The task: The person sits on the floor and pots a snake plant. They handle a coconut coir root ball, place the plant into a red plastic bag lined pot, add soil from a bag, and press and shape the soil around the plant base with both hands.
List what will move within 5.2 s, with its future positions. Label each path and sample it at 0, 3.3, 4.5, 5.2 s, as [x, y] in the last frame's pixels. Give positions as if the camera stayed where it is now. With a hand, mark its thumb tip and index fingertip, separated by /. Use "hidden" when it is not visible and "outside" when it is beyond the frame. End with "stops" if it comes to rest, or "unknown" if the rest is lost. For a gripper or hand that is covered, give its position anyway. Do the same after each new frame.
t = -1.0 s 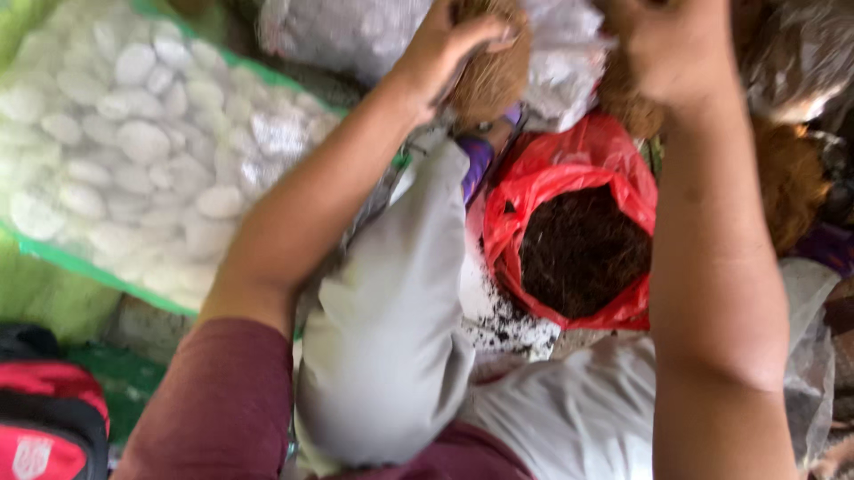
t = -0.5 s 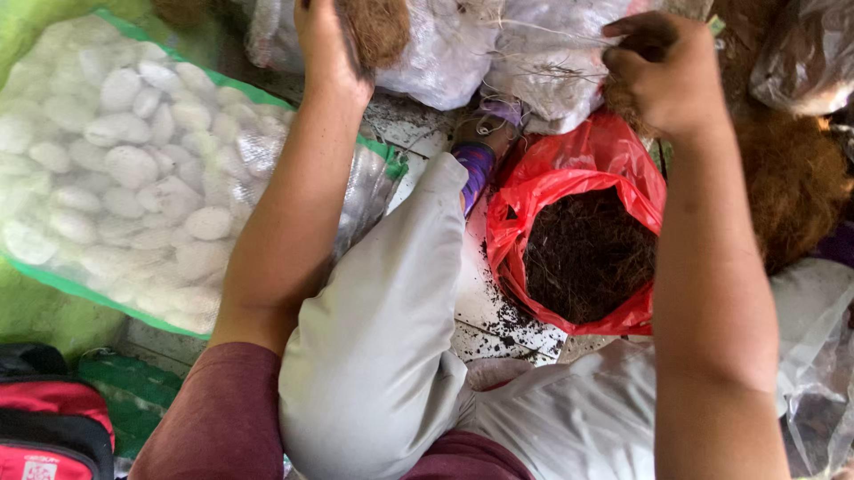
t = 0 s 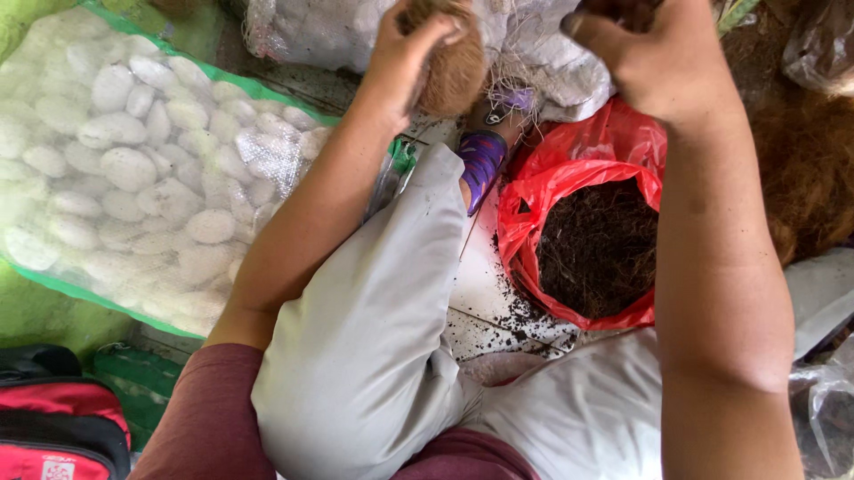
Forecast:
snake plant with coconut coir root ball: [450, 60] [443, 56] [737, 172] [558, 213]
length of white string: hidden hidden [625, 188] [573, 208]
left hand: [448, 26]/[445, 12] outside [807, 149]/[790, 102] [571, 176]/[569, 145]

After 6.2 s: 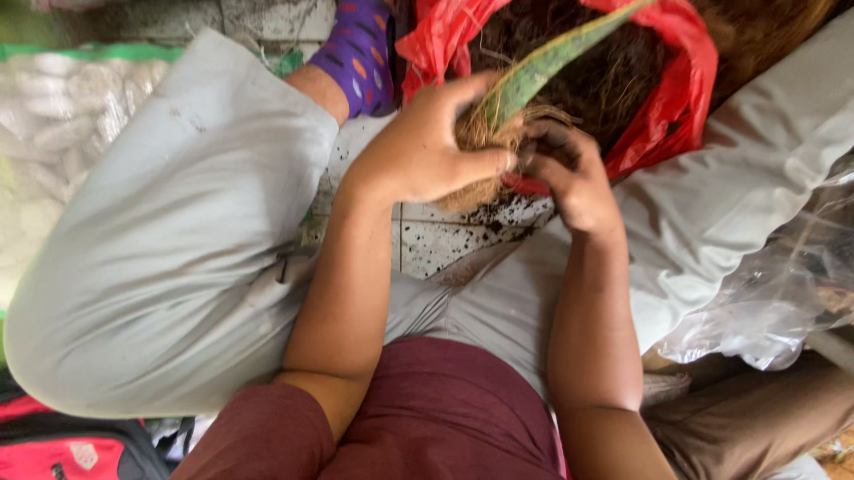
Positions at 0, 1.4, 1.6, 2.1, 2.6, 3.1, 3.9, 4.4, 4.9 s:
snake plant with coconut coir root ball: [480, 149] [440, 106] [447, 117] [488, 153] [486, 139] [444, 97] [486, 132] [555, 147] [557, 143]
length of white string: hidden [556, 82] [546, 84] [559, 96] [571, 101] [569, 106] [543, 77] [587, 103] [585, 100]
left hand: [510, 165]/[514, 83] [458, 84]/[442, 30] [468, 103]/[452, 39] [516, 161]/[513, 68] [512, 140]/[503, 52] [471, 72]/[418, 25] [500, 114]/[450, 55] [567, 185]/[548, 115] [565, 187]/[549, 74]
right hand: [526, 160]/[518, 129] [646, 100]/[641, 103] [603, 98]/[602, 91] [552, 146]/[560, 113] [640, 146]/[635, 143] [750, 136]/[727, 122] [606, 108]/[597, 79] [633, 118]/[629, 107] [616, 114]/[617, 100]

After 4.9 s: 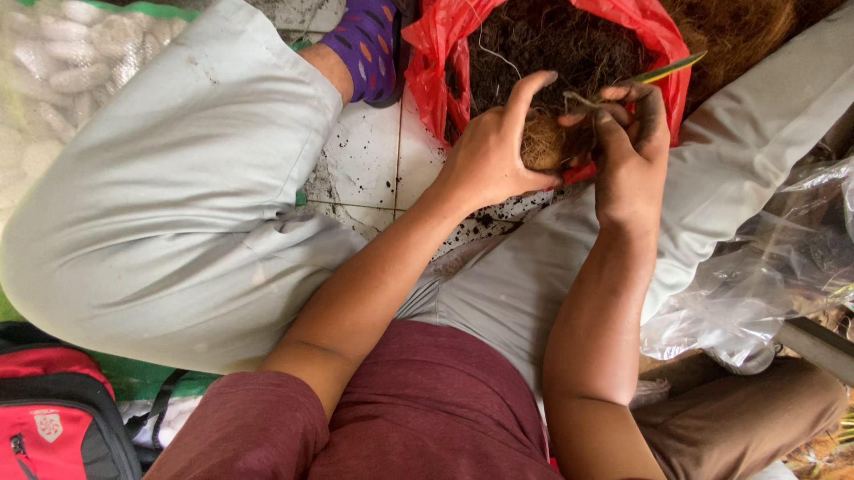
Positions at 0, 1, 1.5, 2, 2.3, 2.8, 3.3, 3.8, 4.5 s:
snake plant with coconut coir root ball: [550, 139] [525, 127] [519, 139] [525, 138] [525, 139] [513, 84] [556, 120] [516, 74] [561, 148]
length of white string: [576, 99] [554, 107] [546, 112] [547, 103] [547, 107] [506, 138] [595, 71] [510, 137] [629, 102]
left hand: [556, 183]/[545, 72] [548, 148]/[523, 91] [541, 139]/[524, 102] [557, 145]/[538, 86] [545, 138]/[531, 105] [484, 59]/[487, 55] [561, 101]/[551, 86] [485, 47]/[484, 47] [573, 132]/[563, 114]
right hand: [604, 113]/[606, 100] [565, 125]/[564, 116] [551, 124]/[554, 119] [556, 117]/[556, 92] [558, 119]/[559, 98] [523, 192]/[518, 188] [645, 62]/[656, 35] [514, 203]/[510, 199] [691, 107]/[695, 93]

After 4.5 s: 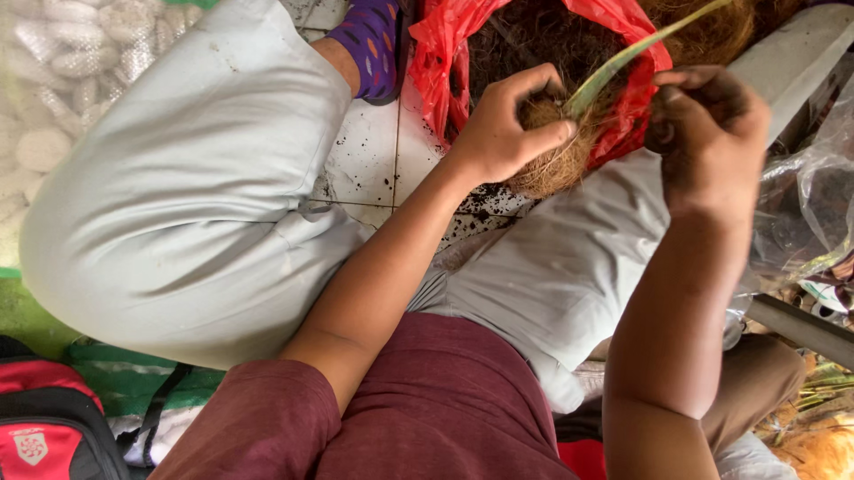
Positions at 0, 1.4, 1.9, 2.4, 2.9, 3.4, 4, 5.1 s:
snake plant with coconut coir root ball: [555, 144] [545, 75] [530, 153] [498, 128] [497, 113] [507, 87] [507, 41] [513, 49]
length of white string: [617, 101] [528, 125] [613, 67] [608, 58] [607, 140] [597, 113] [538, 119] [514, 106]
left hand: [566, 129]/[555, 112] [514, 43]/[521, 18] [565, 145]/[543, 110] [522, 131]/[487, 95] [513, 101]/[474, 59] [498, 67]/[475, 48] [461, 26]/[448, 14] [472, 36]/[473, 29]
right hand: [673, 106]/[677, 92] [557, 159]/[555, 176] [693, 20]/[694, 8] [741, 48]/[734, 45] [722, 202]/[727, 208] [721, 209]/[724, 208] [575, 194]/[573, 186] [489, 170]/[489, 158]

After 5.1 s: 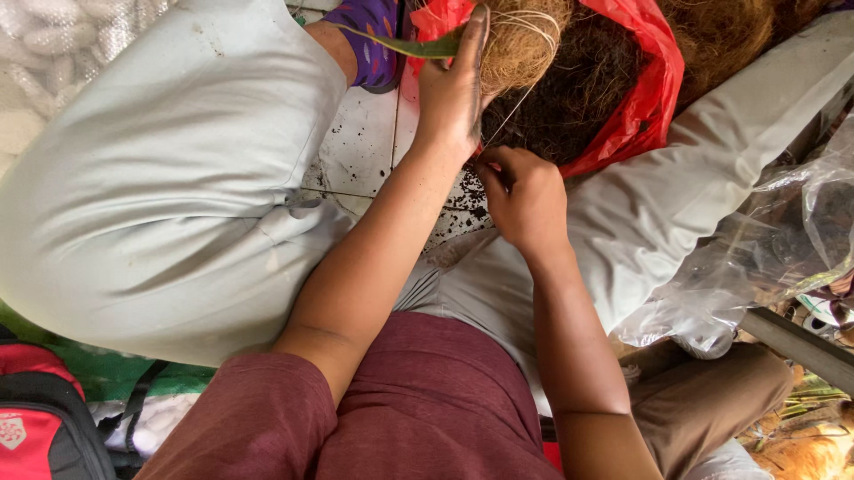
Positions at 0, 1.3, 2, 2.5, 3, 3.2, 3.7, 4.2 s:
snake plant with coconut coir root ball: [520, 40] [564, 144] [533, 88] [546, 123] [542, 146] [541, 141] [610, 10] outside
length of white string: [518, 101] [584, 136] [549, 88] [563, 127] [551, 152] [544, 141] [605, 17] hidden
left hand: [478, 24]/[479, 16] [553, 135]/[555, 99] [525, 76]/[522, 63] [552, 114]/[545, 90] [538, 139]/[550, 97] [539, 123]/[520, 50] [487, 66]/[474, 40] [459, 88]/[452, 67]
right hand: [488, 166]/[489, 154] [621, 114]/[626, 112] [547, 140]/[553, 133] [565, 146]/[584, 137] [571, 157]/[576, 114] [562, 145]/[561, 120] [635, 1]/[635, 0] outside

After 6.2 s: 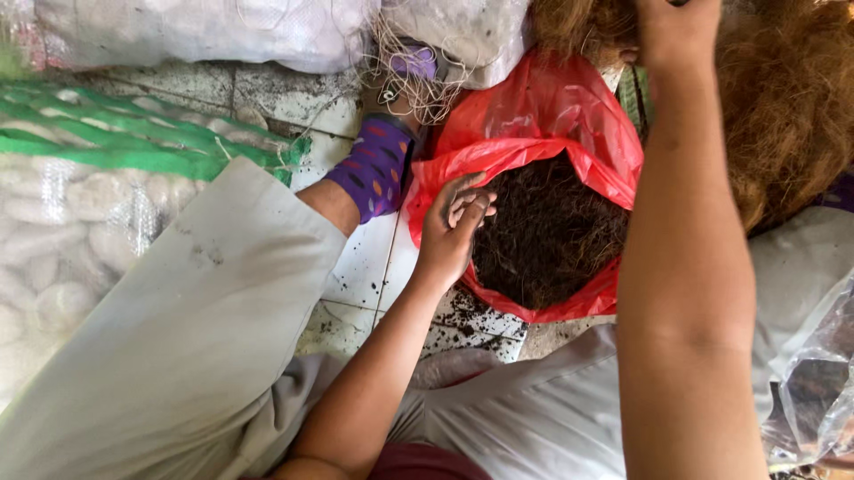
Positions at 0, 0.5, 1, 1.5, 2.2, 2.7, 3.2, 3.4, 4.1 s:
left hand: [481, 202]/[481, 177] [485, 197]/[485, 172] [492, 192]/[495, 168] [511, 220]/[502, 188] [472, 246]/[485, 212] [452, 255]/[464, 209] [442, 233]/[463, 212] [446, 236]/[469, 228] [461, 220]/[464, 210]

